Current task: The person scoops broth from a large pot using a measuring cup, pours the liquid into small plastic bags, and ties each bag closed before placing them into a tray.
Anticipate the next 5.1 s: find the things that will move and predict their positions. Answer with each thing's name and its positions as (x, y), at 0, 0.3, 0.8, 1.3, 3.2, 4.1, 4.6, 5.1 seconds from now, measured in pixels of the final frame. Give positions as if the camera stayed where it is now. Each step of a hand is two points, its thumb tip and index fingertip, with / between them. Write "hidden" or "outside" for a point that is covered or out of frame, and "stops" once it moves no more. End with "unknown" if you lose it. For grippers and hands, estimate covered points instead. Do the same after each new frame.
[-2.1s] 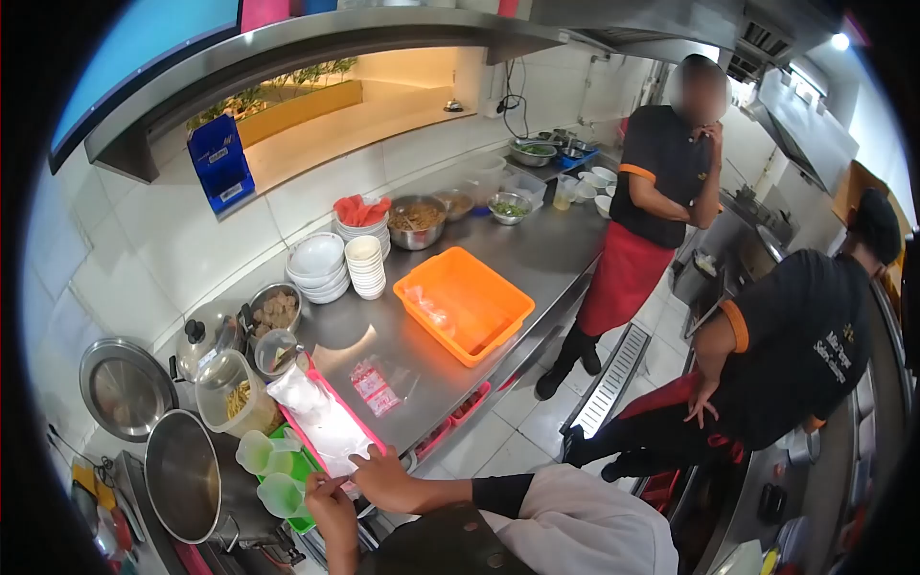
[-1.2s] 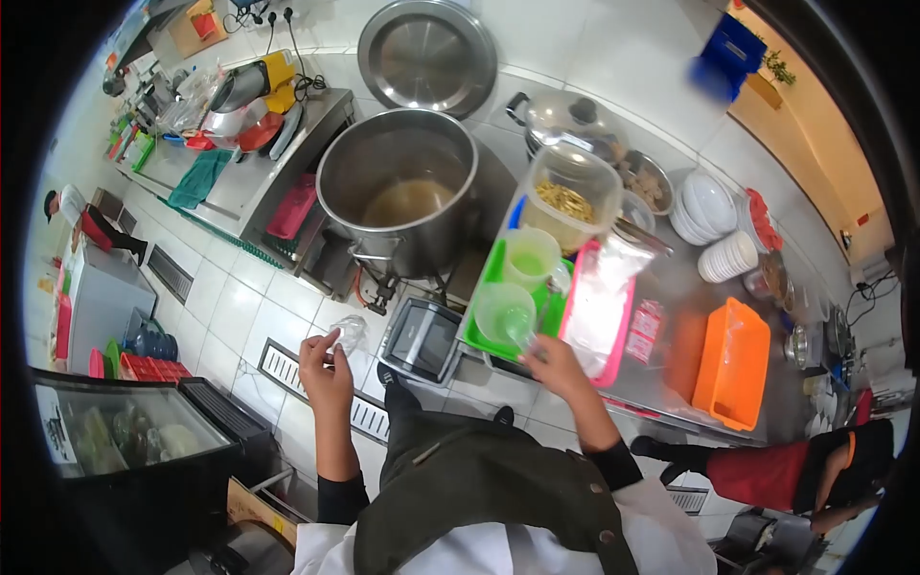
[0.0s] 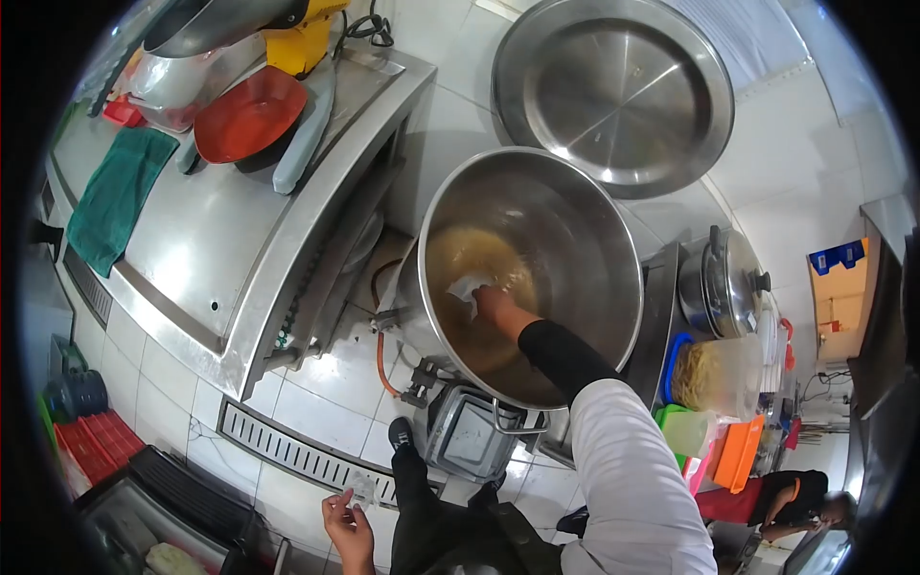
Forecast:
small clear plastic bag: (359, 489) (354, 489) (432, 500) (592, 499) hidden hidden outside outside
translucent plastic measuring cup: (467, 290) (461, 283) (706, 353) (719, 501) (665, 479) stops
translucent plastic measuring cup: (687, 431) (687, 431) (687, 431) (687, 431) hidden hidden outside outside
left hand: (355, 509)/(351, 493) (348, 511)/(343, 493) (411, 525)/(418, 502) (564, 522)/(589, 501) unknown
right hand: (479, 307)/(477, 299) (494, 293)/(490, 293) (740, 398)/(739, 403) (726, 527)/(724, 531) unknown

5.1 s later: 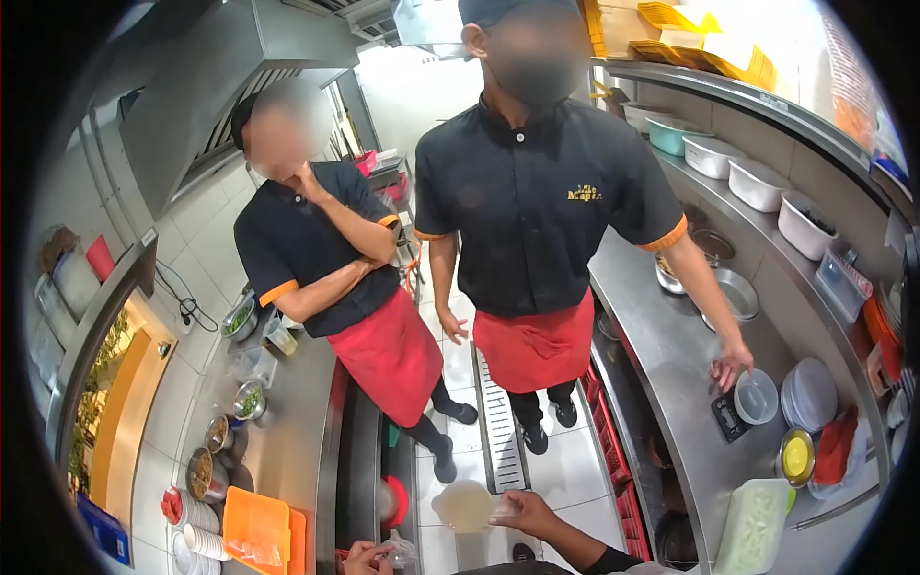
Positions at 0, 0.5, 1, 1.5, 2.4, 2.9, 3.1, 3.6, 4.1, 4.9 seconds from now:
small clear plastic bag: (400, 552) (408, 536) (396, 537) (360, 565) outside outside outside outside stops
translucent plastic measuring cup: (466, 507) (483, 484) (467, 489) (414, 513) outside outside outside outside stops
left hand: (387, 554)/(387, 551) (391, 536)/(398, 535) (382, 541)/(387, 532) (349, 572)/(349, 559) outside outside outside outside stops
right hand: (490, 522)/(500, 514) (506, 500)/(516, 494) (490, 503)/(500, 495) (439, 521)/(445, 510) outside outside outside outside stops

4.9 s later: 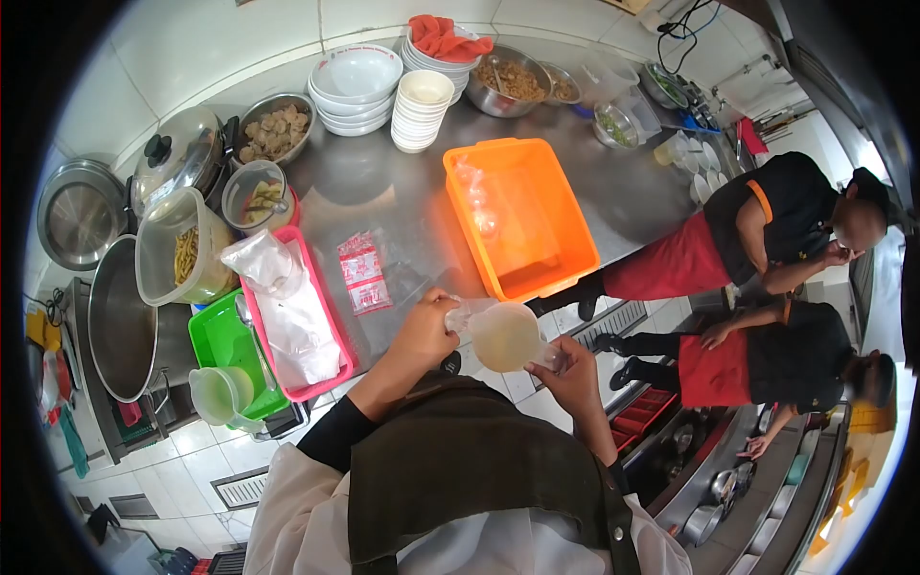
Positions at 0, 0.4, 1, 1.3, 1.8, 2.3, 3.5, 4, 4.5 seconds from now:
small clear plastic bag: (459, 318) (457, 317) (454, 316) (454, 316) (443, 314) (427, 314) stops
translucent plastic measuring cup: (506, 336) (505, 334) (503, 332) (502, 332) (518, 326) (502, 309) (485, 322) (476, 332) (475, 335)
left hand: (452, 331)/(459, 305) (450, 330)/(459, 304) (447, 329)/(457, 304) (446, 329)/(456, 303) (435, 329)/(441, 302) (428, 314)/(432, 291) (426, 333)/(432, 305) stops
right hand: (527, 367)/(546, 362) (525, 365)/(545, 357) (526, 361)/(544, 354) (525, 360)/(544, 354) (542, 359)/(559, 349) (537, 343)/(548, 331) (518, 350)/(532, 341) (504, 354)/(519, 348) (501, 357)/(518, 351)

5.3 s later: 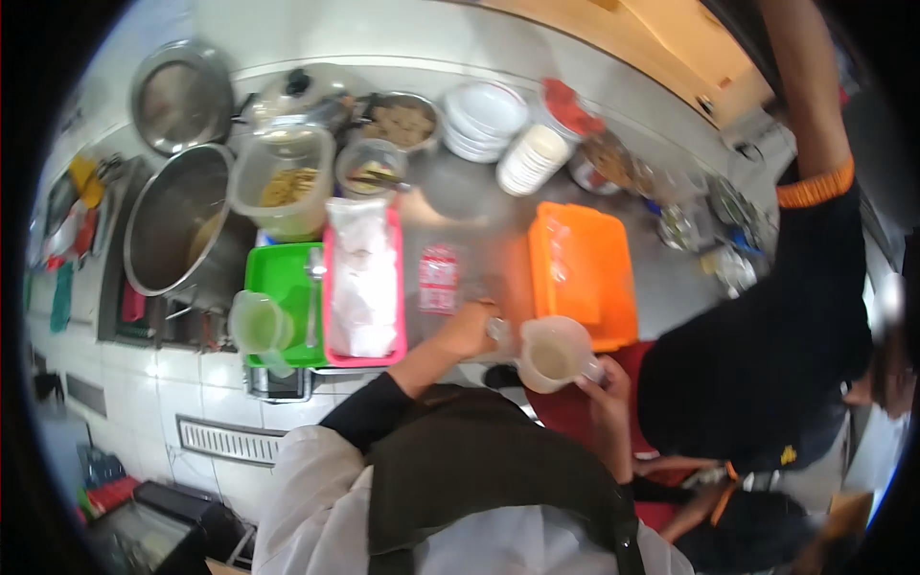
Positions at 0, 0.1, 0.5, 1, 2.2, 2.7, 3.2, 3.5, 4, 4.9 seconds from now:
small clear plastic bag: (497, 333) (498, 333) (490, 339) hidden (506, 341) (503, 340) (516, 326) (521, 330) (528, 336) (511, 330)
translucent plastic measuring cup: (555, 354) (554, 346) (336, 270) (262, 265) hidden hidden (279, 269) stops
left hand: (492, 343)/(502, 319) (492, 343)/(501, 316) (489, 345)/(506, 310) (482, 342)/(496, 307) (506, 355)/(515, 331) (491, 335)/(490, 321) (505, 319)/(498, 316) (514, 316)/(507, 311) (524, 316)/(518, 314) (505, 310)/(499, 308)
right hand: (577, 378)/(588, 373) (581, 375)/(594, 365) (390, 288)/(393, 264) (288, 279)/(290, 266) (513, 333)/(506, 331) (517, 328)/(514, 325) (534, 320)/(534, 314) (542, 319)/(547, 317) (548, 323)/(554, 314) (532, 319)/(539, 315)

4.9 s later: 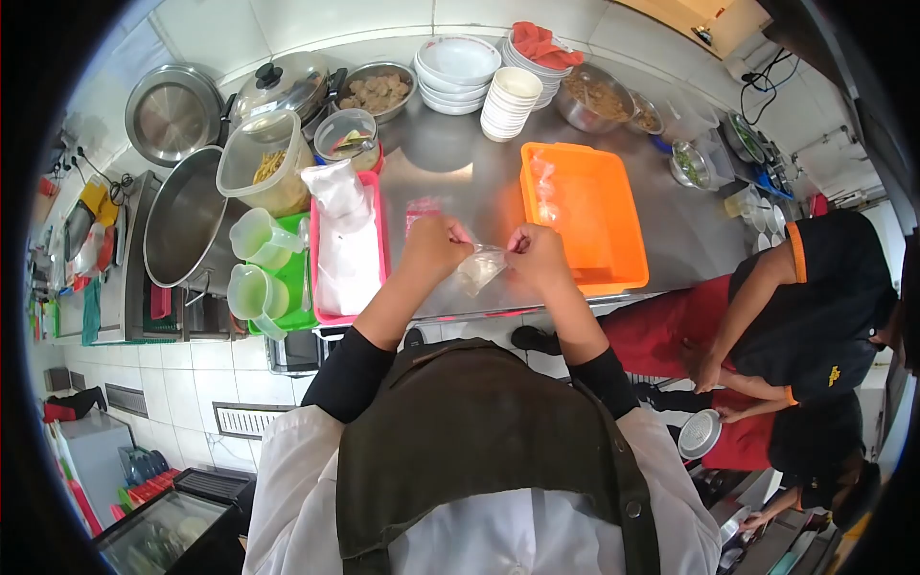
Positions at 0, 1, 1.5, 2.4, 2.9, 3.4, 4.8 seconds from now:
small clear plastic bag: (480, 269) (464, 284) (458, 279) (409, 282) (385, 283) (427, 264) (434, 269)
translucent plastic measuring cup: (260, 239) (260, 239) (260, 239) (248, 238) (252, 238) (304, 166) (470, 278)
left hand: (468, 248)/(462, 245) (450, 266)/(458, 261) (445, 272)/(452, 256) (434, 281)/(445, 250) (423, 290)/(440, 260) (414, 276)/(425, 256) (420, 279)/(430, 257)
right hand: (505, 257)/(511, 252) (489, 274)/(474, 269) (474, 282)/(461, 260) (278, 257)/(278, 229) (271, 254)/(277, 242) (344, 202)/(361, 181) (502, 313)/(510, 294)

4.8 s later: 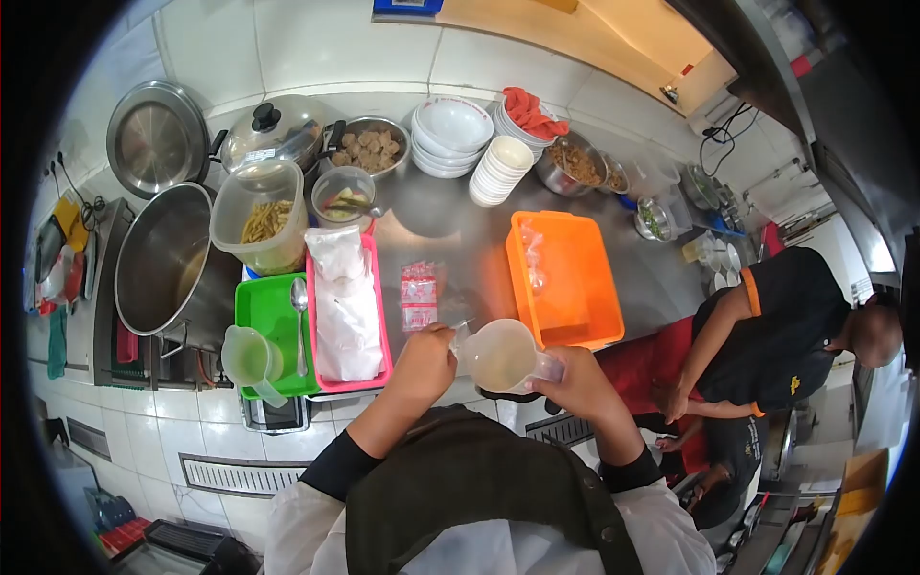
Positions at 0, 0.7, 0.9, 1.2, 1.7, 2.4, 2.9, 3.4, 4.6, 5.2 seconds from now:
small clear plastic bag: (460, 345) (460, 345) (457, 343) (441, 336) (462, 353) (437, 334) (457, 347) (480, 327) (492, 344) (489, 336)
translucent plastic measuring cup: (502, 355) (505, 358) (512, 353) (502, 316) (254, 294) stops
left hand: (448, 355)/(455, 333) (451, 357)/(458, 335) (445, 352)/(451, 330) (438, 341)/(443, 323) (439, 361)/(451, 340) (427, 353)/(438, 331) (455, 347)/(462, 325) (483, 342)/(491, 325) (489, 345)/(489, 344) (495, 341)/(497, 329)
right hand: (531, 384)/(535, 366) (532, 388)/(536, 363) (540, 385)/(543, 367) (536, 358)/(536, 335) (278, 310)/(271, 289) (365, 287)/(341, 261) (449, 349)/(446, 334) (487, 328)/(485, 323) (501, 356)/(500, 343) (497, 329)/(502, 338)

